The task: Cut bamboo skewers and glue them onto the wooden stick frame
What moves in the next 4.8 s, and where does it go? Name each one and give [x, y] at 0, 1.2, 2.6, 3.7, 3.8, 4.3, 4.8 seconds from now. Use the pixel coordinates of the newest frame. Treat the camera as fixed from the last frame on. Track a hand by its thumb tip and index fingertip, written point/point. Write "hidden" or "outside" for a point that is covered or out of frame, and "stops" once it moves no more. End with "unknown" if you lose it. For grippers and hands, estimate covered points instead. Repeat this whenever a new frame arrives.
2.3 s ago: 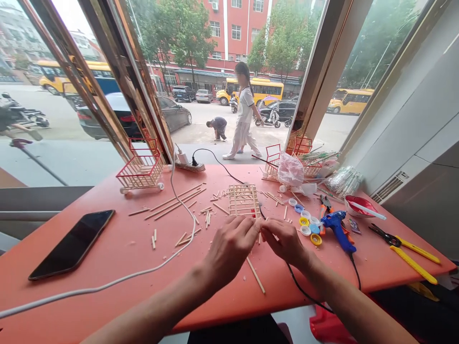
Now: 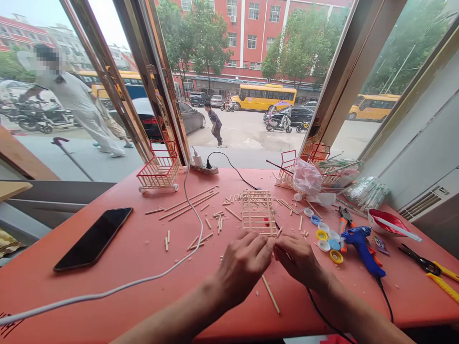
thin bamboo skewer: hidden hidden [264, 246] [257, 255] [258, 255] [254, 260] [251, 262]
left hand: [270, 248]/[277, 242] [269, 246]/[274, 247] [275, 242]/[272, 252] [274, 256]/[266, 258] [274, 257]/[266, 258] [276, 255]/[268, 256] [273, 256]/[266, 253]
right hand: [274, 245]/[279, 260] [274, 245]/[275, 256] [273, 244]/[272, 248] [271, 252]/[268, 254] stops

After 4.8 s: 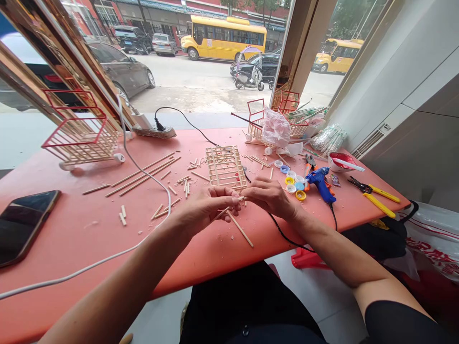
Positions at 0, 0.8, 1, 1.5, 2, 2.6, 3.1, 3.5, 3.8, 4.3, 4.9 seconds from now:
thin bamboo skewer: [222, 212] [239, 194] hidden hidden hidden hidden [239, 196] [239, 197] [238, 199] hidden hidden
left hand: [243, 202]/[237, 201] [238, 195]/[240, 198] [235, 195]/[238, 201] [238, 195]/[242, 196] [236, 192]/[238, 197] [237, 194]/[241, 196] [242, 197]/[241, 200] stops

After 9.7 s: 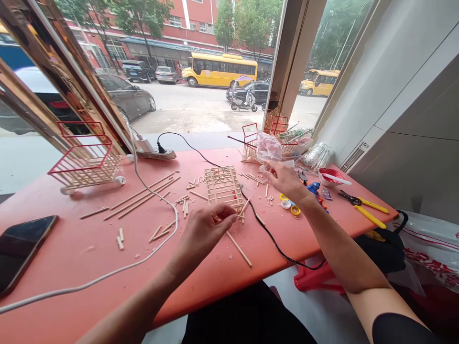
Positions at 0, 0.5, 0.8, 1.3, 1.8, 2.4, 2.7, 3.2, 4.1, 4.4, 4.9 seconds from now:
thin bamboo skewer: [235, 217] [229, 211] [221, 211] hidden hidden hidden hidden hidden hidden hidden hidden
short bamboo stick piece: [263, 170] [238, 205] [235, 205] [233, 207] [234, 210] [235, 208] [235, 208] [237, 210] [237, 213] [237, 212] [236, 215]
left hand: [234, 216]/[236, 219] [233, 205]/[235, 207] [230, 204]/[232, 197] [227, 205]/[231, 207] [230, 212]/[237, 210] [230, 208]/[232, 210] [231, 210]/[235, 211] [234, 211]/[236, 209] [230, 215]/[236, 218] [234, 213]/[237, 214] [232, 216]/[235, 221]
right hand: [265, 171]/[262, 162] [238, 205]/[236, 200] [237, 206]/[236, 210] [234, 210]/[236, 219] [236, 213]/[237, 222] [237, 211]/[236, 215] [238, 212]/[236, 218] [240, 212]/[238, 217] [240, 215]/[238, 218] stops

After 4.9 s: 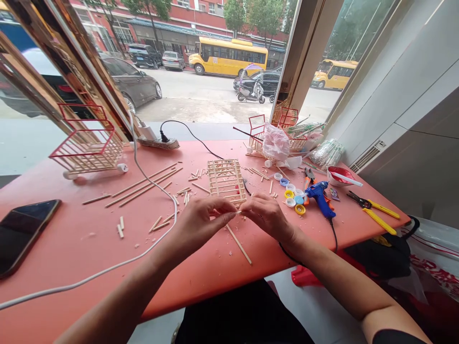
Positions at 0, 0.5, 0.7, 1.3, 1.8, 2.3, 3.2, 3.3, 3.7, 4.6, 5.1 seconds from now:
short bamboo stick piece: [239, 211] [237, 212] [244, 206] [249, 208] [245, 214] [243, 214] [241, 215] [241, 215] [244, 216] [246, 218] [247, 220]
left hand: [235, 212]/[237, 217] [237, 214]/[236, 219] [240, 213]/[237, 216] [243, 213]/[240, 217] [245, 219]/[243, 224] [243, 218]/[242, 221] [233, 211]/[238, 217] [233, 211]/[237, 218] [236, 215]/[241, 220] [240, 217]/[243, 226] [241, 219]/[244, 228]
right hand: [241, 212]/[240, 214] [242, 214]/[238, 213] [250, 203]/[245, 198] [255, 205]/[249, 202] [250, 213]/[246, 215] [249, 213]/[249, 217] [248, 218]/[249, 228] [248, 217]/[250, 227] [249, 219]/[248, 224] stops

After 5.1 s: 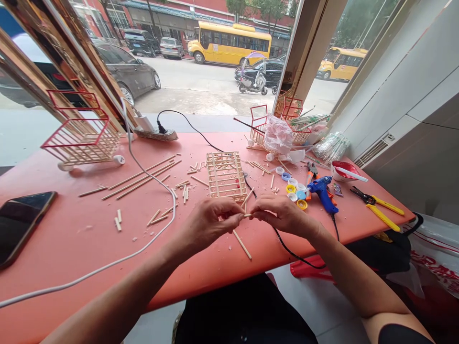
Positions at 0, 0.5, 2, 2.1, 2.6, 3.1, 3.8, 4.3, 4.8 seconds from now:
thin bamboo skewer: hidden hidden hidden hidden hidden hidden [205, 246] [197, 253] [189, 260]
short bamboo stick piece: [247, 215] [246, 212] [246, 205] [246, 205] [242, 207] [243, 206] [244, 205] [244, 211] [244, 211]
left hand: [242, 215]/[245, 223] [239, 213]/[244, 220] [244, 207]/[245, 210] [243, 207]/[245, 211] [233, 209]/[242, 211] [235, 207]/[244, 209] [242, 208]/[246, 213] [236, 210]/[241, 219] [242, 210]/[242, 223]
right hand: [252, 213]/[249, 219] [251, 211]/[248, 217] [250, 207]/[254, 213] [250, 206]/[254, 213] [248, 207]/[249, 219] [244, 209]/[249, 218] [249, 212]/[252, 227] [249, 217]/[258, 233] [249, 216]/[252, 234]

